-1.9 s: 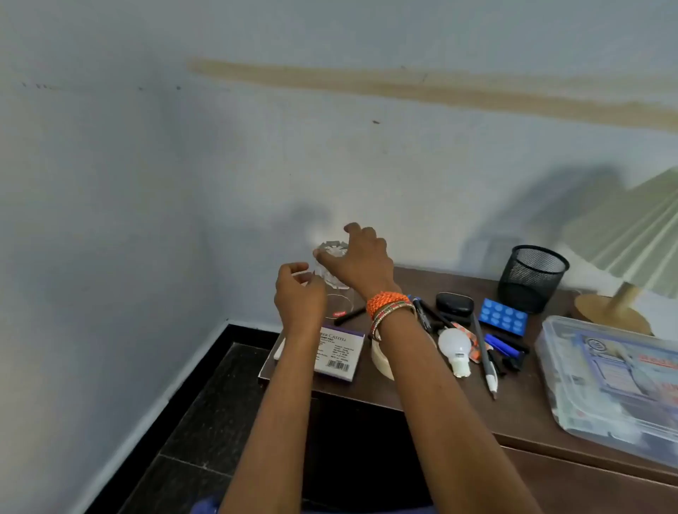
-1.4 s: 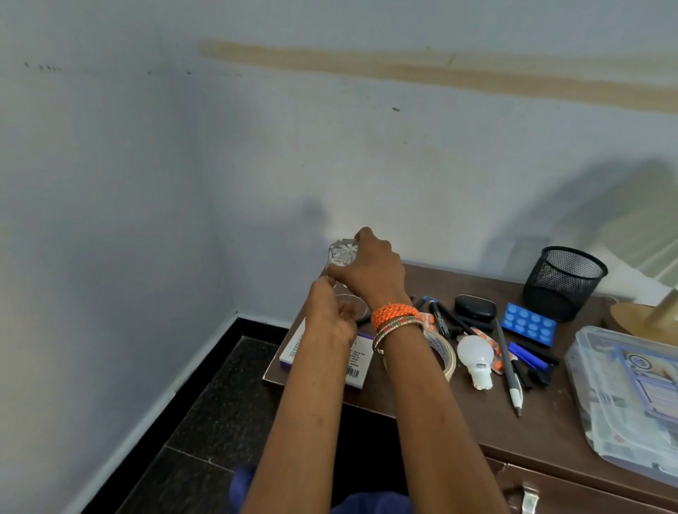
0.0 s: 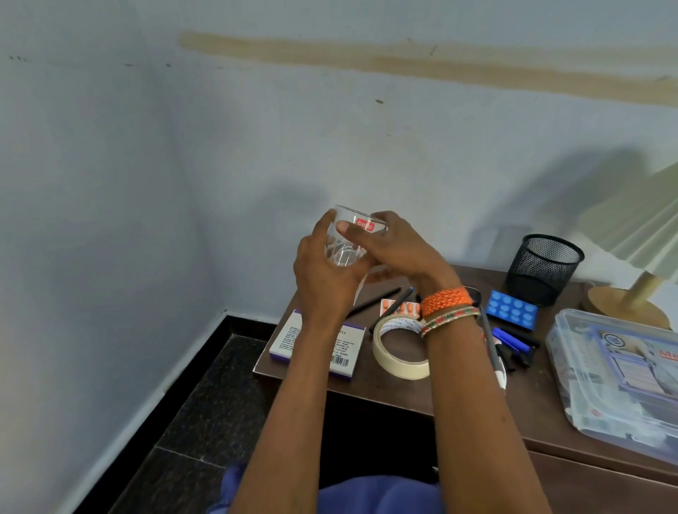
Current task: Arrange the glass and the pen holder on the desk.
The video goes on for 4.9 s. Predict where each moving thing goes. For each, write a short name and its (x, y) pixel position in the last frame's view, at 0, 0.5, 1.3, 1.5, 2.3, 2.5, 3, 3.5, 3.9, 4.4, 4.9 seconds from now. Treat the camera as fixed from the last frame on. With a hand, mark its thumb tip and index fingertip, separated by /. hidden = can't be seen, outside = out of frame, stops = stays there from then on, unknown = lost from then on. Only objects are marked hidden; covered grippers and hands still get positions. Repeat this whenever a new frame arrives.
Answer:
clear drinking glass: (353, 237) (362, 204) (343, 229) stops
black mesh pen holder: (543, 269) (543, 269) (543, 269) (543, 269) (543, 269) (543, 269) (543, 269) (539, 262) (528, 242) (441, 225) (411, 240)
left hand: (373, 244)/(330, 206) (321, 240)/(324, 227) (297, 246)/(301, 252) (294, 245)/(300, 249) (312, 232)/(319, 231) (356, 227)/(361, 222) (466, 278)/(455, 240) (464, 281)/(462, 252) (450, 274)/(444, 236) (379, 254)/(376, 229) (359, 253)/(355, 233)
right hand: (337, 224)/(352, 228) (343, 191)/(387, 184) (323, 218)/(364, 202) (323, 218)/(363, 204) (365, 182)/(380, 173) (415, 186)/(416, 183) (533, 282)/(564, 258) (538, 276)/(550, 265) (516, 259)/(524, 258) (437, 244)/(440, 245) (413, 244)/(420, 235)

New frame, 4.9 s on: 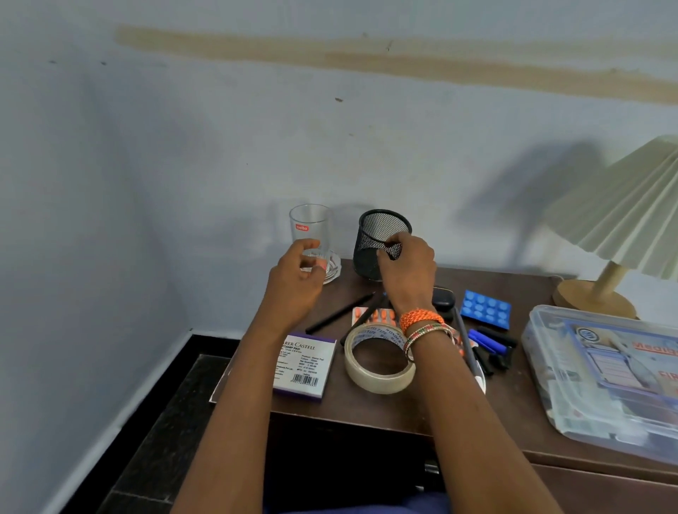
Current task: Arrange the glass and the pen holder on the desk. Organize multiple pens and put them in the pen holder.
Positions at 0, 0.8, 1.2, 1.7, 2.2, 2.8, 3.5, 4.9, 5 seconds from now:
white light bulb: (437, 351) (437, 351) (437, 351) (437, 351) (437, 351) (420, 273) (310, 304) (307, 298) (307, 298)
dark pen with blue tip: (369, 309) (369, 309) (374, 303) (375, 292) (398, 297) (335, 264) (284, 278) (329, 276) (329, 272)
left hand: (324, 259)/(319, 238) (363, 305)/(354, 303) (365, 308)/(348, 302) (361, 301)/(350, 308) (376, 305)/(382, 295) (317, 277)/(321, 269) (267, 292)/(270, 285) (305, 287)/(314, 277) (303, 285)/(311, 275)
right hand: (382, 247)/(389, 237) (452, 251)/(450, 249) (445, 286)/(447, 281) (451, 289)/(448, 288) (418, 324)/(432, 329) (405, 262)/(422, 250) (307, 302)/(321, 283) (384, 274)/(378, 257) (415, 278)/(404, 269)

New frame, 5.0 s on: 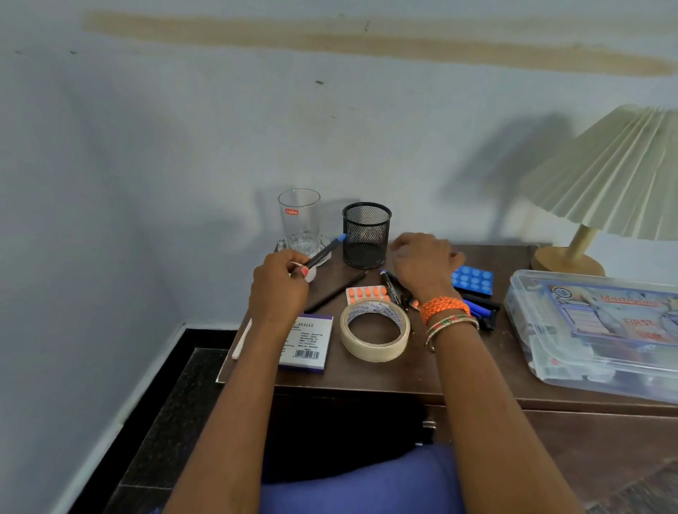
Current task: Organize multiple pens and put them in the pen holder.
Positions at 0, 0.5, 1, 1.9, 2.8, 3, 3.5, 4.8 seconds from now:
dark pen with blue tip: (323, 252) (287, 253) (353, 251) (366, 258) (376, 251) (380, 249) (397, 233) (391, 243)
left hand: (298, 266)/(305, 257) (271, 269)/(277, 265) (328, 262)/(333, 251) (340, 268)/(346, 258) (347, 259)/(356, 249) (352, 260)/(360, 248) (362, 243)/(371, 243) (374, 258)/(381, 244)
right hand: (404, 253)/(393, 246) (400, 271)/(389, 263) (440, 282)/(416, 276) (422, 263)/(415, 260) (418, 227)/(426, 229) (409, 228)/(412, 232) (424, 212)/(425, 224) (408, 224)/(423, 222)

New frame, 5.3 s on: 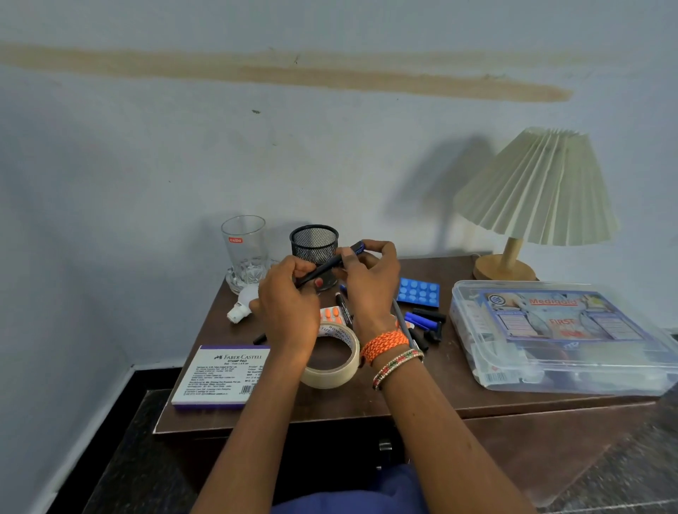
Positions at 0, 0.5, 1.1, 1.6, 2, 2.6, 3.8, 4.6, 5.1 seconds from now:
dark pen with blue tip: (326, 266) (335, 207) (315, 239) (317, 250) (327, 245) stops
dark pen with blue tip: (356, 301) (356, 301) (356, 301) (356, 301) (356, 301) (356, 301) (362, 283) (332, 282) (367, 287)
dark pen cap: (355, 250) (361, 183) (351, 203) (344, 218) (339, 229) stops
left hand: (311, 277)/(317, 269) (285, 261)/(286, 254) (284, 260)/(288, 256) (281, 270)/(289, 264) (274, 275)/(285, 266) (298, 294)/(318, 288) (317, 281)/(321, 280) (314, 295)/(317, 291) (350, 303)/(355, 304)
right hand: (346, 248)/(360, 243) (361, 183)/(366, 179) (334, 206)/(338, 202) (334, 215)/(333, 215) (354, 172)/(349, 175) (375, 260)/(372, 263) (352, 271)/(370, 275) (373, 279)/(369, 278) (427, 290)/(422, 286)

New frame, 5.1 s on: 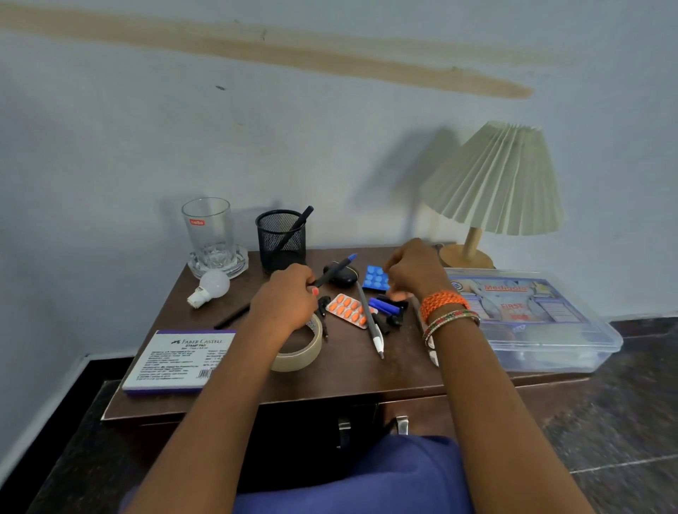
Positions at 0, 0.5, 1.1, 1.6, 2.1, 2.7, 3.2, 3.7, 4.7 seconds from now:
dark pen with blue tip: (333, 272) (336, 279) (345, 286) (326, 260) (325, 252) (327, 248) (332, 251) (337, 249) (340, 239)
dark pen cap: hidden hidden hidden (372, 251) (372, 230) (374, 217) (389, 224) (366, 226) (352, 225)
left hand: (314, 288)/(319, 289) (320, 289)/(323, 289) (322, 294)/(328, 285) (309, 276)/(316, 266) (303, 266)/(311, 252) (306, 265)/(314, 249) (308, 267)/(316, 250) (318, 267)/(326, 253) (320, 254)/(329, 260)
right hand: (391, 276)/(387, 272) (381, 287)/(389, 275) (382, 280)/(393, 272) (370, 259)/(380, 253) (386, 225)/(379, 225) (381, 222)/(384, 223) (382, 226)/(392, 208) (367, 224)/(368, 211) (361, 209)/(364, 223)

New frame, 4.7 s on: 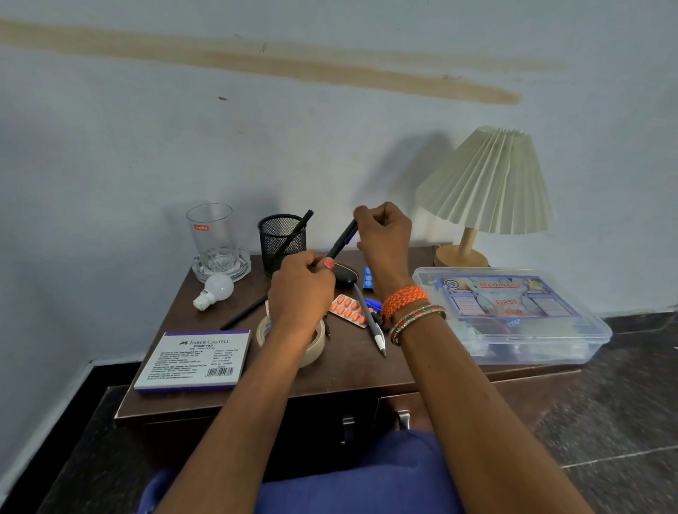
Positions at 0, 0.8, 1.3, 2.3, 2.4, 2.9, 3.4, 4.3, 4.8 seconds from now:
dark pen with blue tip: (341, 242) (294, 231) (267, 205) (283, 222) (287, 223) (292, 229) stops
slim black pen: (244, 313) (244, 313) (244, 313) (244, 313) (244, 313) (244, 313) (244, 313) (254, 290) (319, 253)
dark pen cap: (352, 228) (308, 216) (285, 183) (288, 204) stops
left hand: (322, 255)/(330, 262) (283, 252)/(282, 244) (251, 233)/(254, 230) (255, 245)/(262, 245) (254, 246)/(261, 246) (250, 241)/(260, 240) (268, 245)/(280, 243) (241, 296)/(234, 290) (297, 270)/(301, 275)
right hand: (360, 212)/(364, 226) (305, 223)/(314, 211) (285, 171)/(296, 168) (296, 204)/(291, 195) (293, 204)/(294, 195) (300, 203)/(304, 192) (312, 204)/(306, 204) (333, 256)/(330, 255) (382, 270)/(380, 261)

